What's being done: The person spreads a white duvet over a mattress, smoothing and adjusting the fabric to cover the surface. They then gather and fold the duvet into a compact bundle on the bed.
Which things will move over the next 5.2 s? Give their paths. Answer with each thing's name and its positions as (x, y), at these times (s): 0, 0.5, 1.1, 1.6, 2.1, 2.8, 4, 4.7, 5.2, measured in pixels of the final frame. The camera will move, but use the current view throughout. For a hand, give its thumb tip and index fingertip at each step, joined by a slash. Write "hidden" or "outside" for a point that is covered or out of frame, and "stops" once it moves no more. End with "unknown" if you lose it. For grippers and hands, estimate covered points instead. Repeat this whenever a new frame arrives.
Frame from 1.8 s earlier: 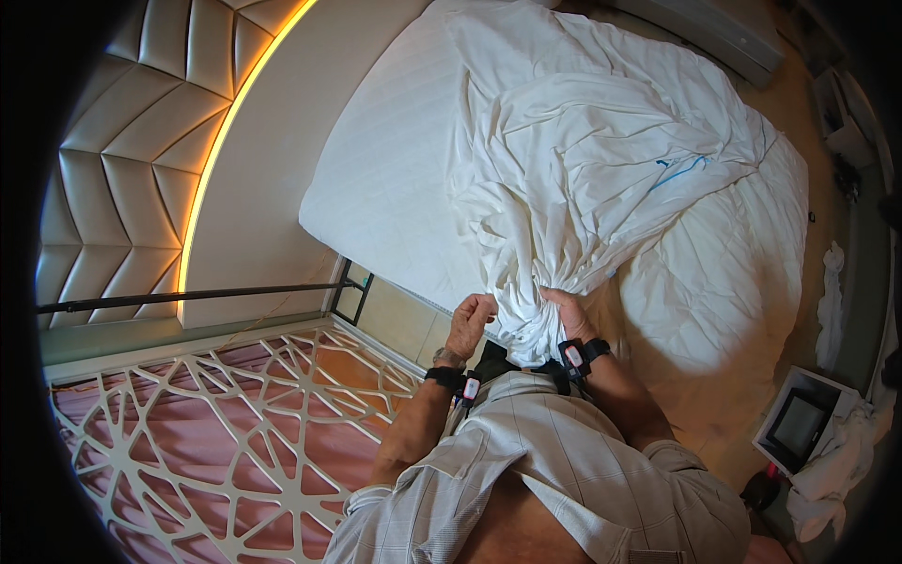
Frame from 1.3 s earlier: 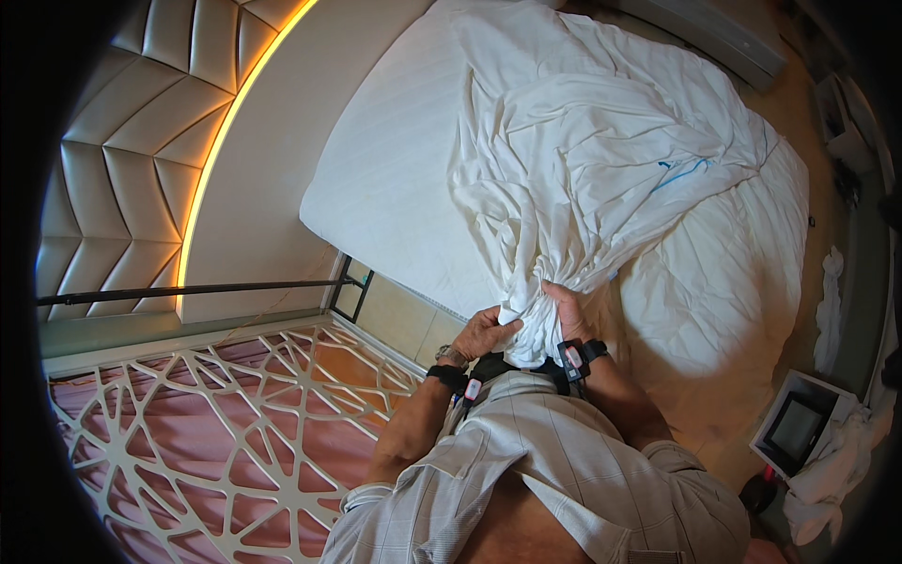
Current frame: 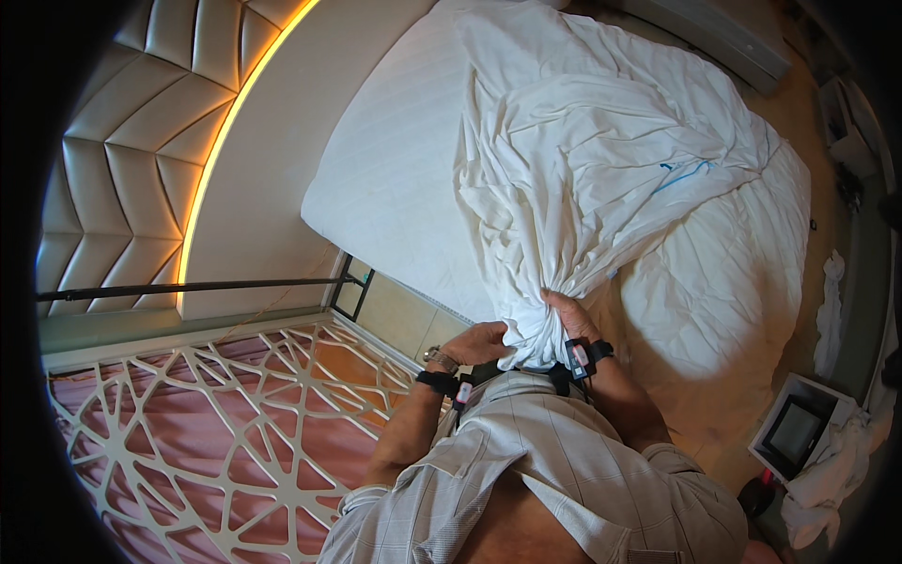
left hand: (509, 344)/(515, 341) (504, 292)/(495, 297) (526, 311)/(527, 303) (536, 320)/(536, 315) (513, 299)/(504, 303) (517, 309)/(505, 317) (526, 342)/(525, 333) (512, 301)/(508, 302) (516, 313)/(511, 306)

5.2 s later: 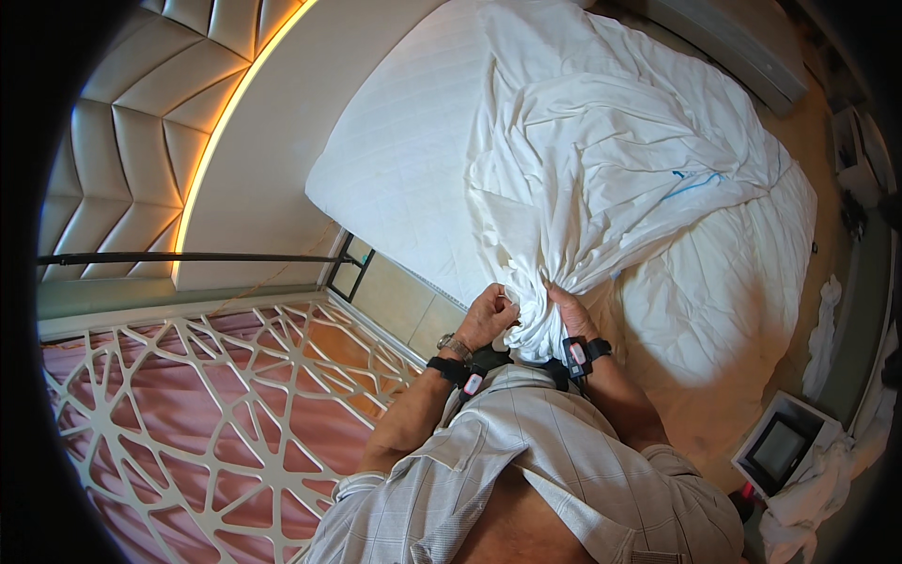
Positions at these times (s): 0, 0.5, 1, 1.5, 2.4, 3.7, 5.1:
white duvet cover: (592, 169) (595, 168) (593, 167) (594, 166) (596, 164) (594, 167) (616, 164)
left hand: (518, 307)/(513, 299) (518, 295)/(519, 279) (519, 314)/(525, 304) (517, 306)/(525, 301) (520, 313)/(528, 305) (512, 320)/(509, 327) (521, 292)/(516, 301)

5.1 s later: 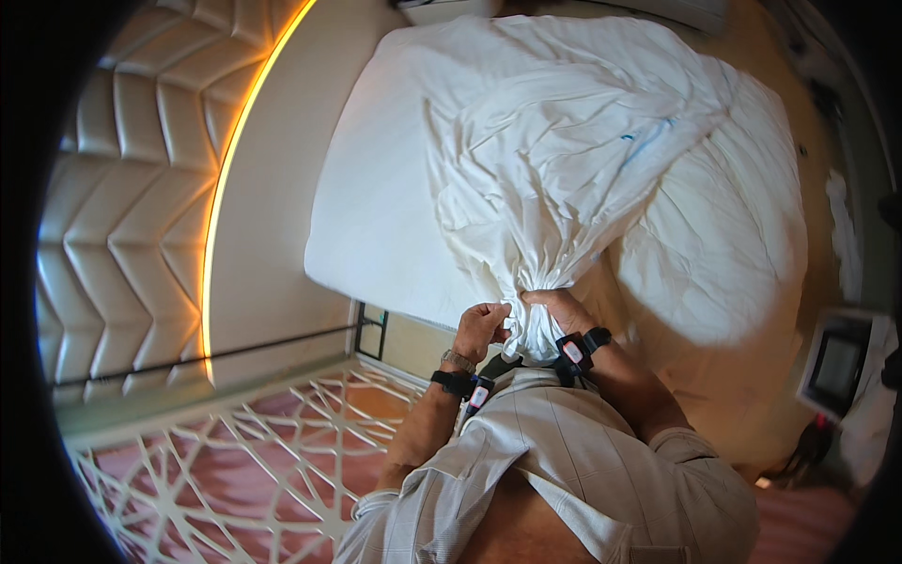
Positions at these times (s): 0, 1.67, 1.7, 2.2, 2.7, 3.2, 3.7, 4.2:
white duvet cover: (550, 155) (559, 159) (560, 156) (563, 160) (467, 148) (483, 154) (488, 141) (483, 173)
cream quilted duvet: (712, 233) (712, 233) (712, 233) (712, 233) (669, 255) (662, 266) (691, 249) (663, 250)
left hand: (506, 306)/(505, 316) (521, 306)/(541, 293) (520, 307)/(540, 295) (479, 285)/(495, 265) (299, 199)/(289, 173) (303, 217)/(287, 189) (340, 213)/(323, 179) (385, 265)/(367, 224)
right hand: (528, 296)/(517, 288) (523, 327)/(524, 303) (517, 331)/(519, 302) (516, 363)/(507, 348) (577, 373)/(591, 369) (601, 371)/(606, 369) (630, 259)/(624, 259) (548, 325)/(551, 301)

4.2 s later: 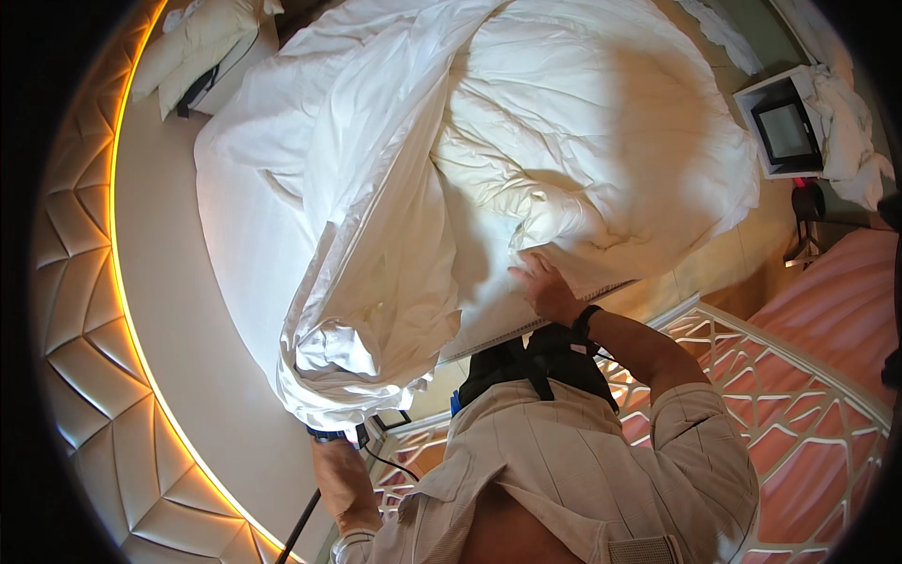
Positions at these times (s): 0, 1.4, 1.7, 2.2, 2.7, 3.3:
white duvet cover: (359, 197) (289, 197) (290, 193) (301, 171) (338, 145) (383, 150)
cream quilted duvet: (585, 141) (516, 116) (507, 112) (521, 98) (582, 108) (624, 65)
left hand: (338, 364)/(289, 340) (339, 342)/(335, 308) (343, 333)/(346, 306) (355, 333)/(357, 309) (315, 341)/(314, 323) (232, 355)/(225, 346)
right hand: (529, 288)/(515, 266) (383, 314)/(380, 307) (380, 313)/(367, 312) (377, 285)/(371, 302) (465, 283)/(461, 277) (594, 162)/(579, 175)

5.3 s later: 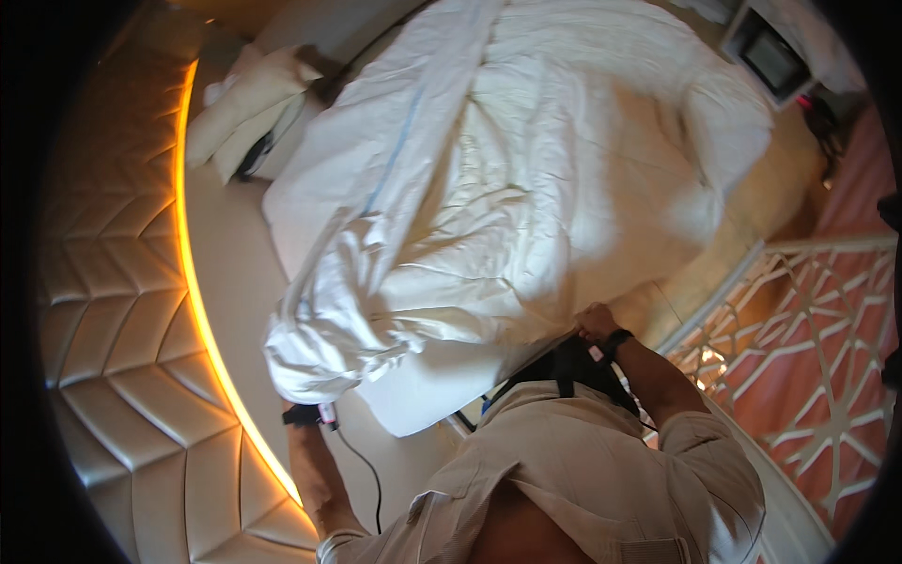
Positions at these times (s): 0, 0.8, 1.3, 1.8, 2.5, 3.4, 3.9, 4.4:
white duvet cover: (388, 240) (344, 217) (387, 226) (442, 202) (401, 221) (434, 194) (447, 189) (446, 190)
cream quilted duvet: (599, 155) (536, 137) (588, 113) (643, 94) (586, 74) (589, 71) (602, 38) (608, 53)
left hand: (287, 349)/(286, 342) (360, 374)/(365, 366) (313, 363)/(318, 358) (256, 349)/(261, 347) (277, 395)/(280, 392) (417, 483)/(413, 470) (466, 485)/(463, 487) (474, 495)/(475, 499)
right hand: (573, 317)/(578, 324) (349, 269)/(350, 273) (519, 251)/(512, 221) (675, 238)/(697, 239) (498, 257)/(507, 256) (491, 245)/(501, 235) (663, 196)/(667, 197) (450, 242)/(472, 235)

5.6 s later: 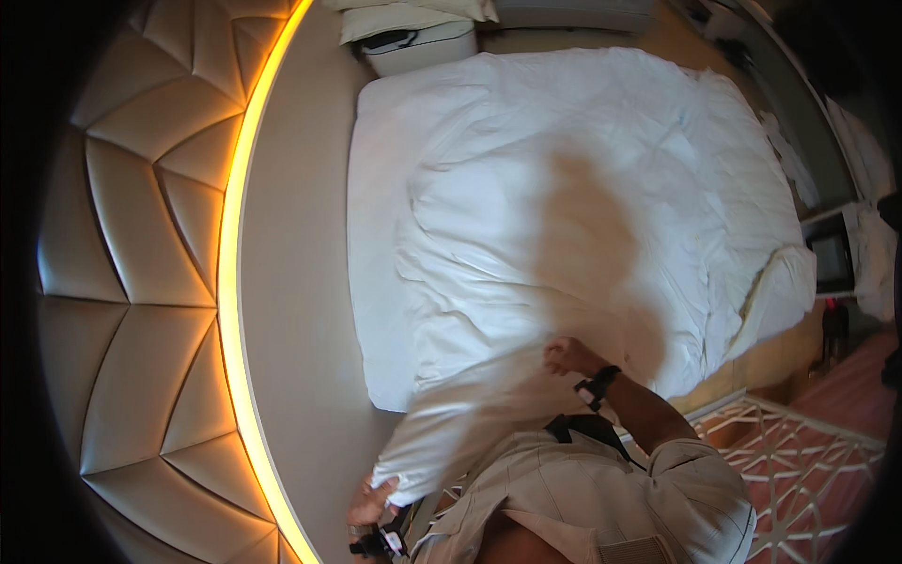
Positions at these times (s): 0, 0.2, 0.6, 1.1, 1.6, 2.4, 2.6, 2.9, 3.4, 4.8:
white duvet cover: (543, 233) (571, 257) (636, 285) (662, 278) (631, 257) (644, 258) (593, 260) (590, 276) (585, 280) (649, 233)
cream quilted duvet: (747, 226) (776, 249) (789, 280) (791, 285) (799, 292) (795, 278) (779, 274) (772, 286) (774, 279) (782, 268)
left hand: (395, 481)/(398, 477) (355, 446)/(353, 420) (250, 384)/(255, 324) (201, 200)/(210, 199) (217, 224)/(246, 214) (241, 267)/(264, 275) (237, 276)/(263, 273) (227, 276)/(255, 268) (218, 272)/(236, 267) (549, 320)/(552, 315)
right hand: (546, 355)/(547, 355) (607, 377)/(607, 381) (628, 391)/(624, 396) (694, 327)/(696, 331) (660, 335)/(659, 343) (700, 271)/(702, 268) (607, 358)/(600, 364) (590, 356)/(563, 356) (609, 374)/(610, 353) (646, 356)/(646, 347)

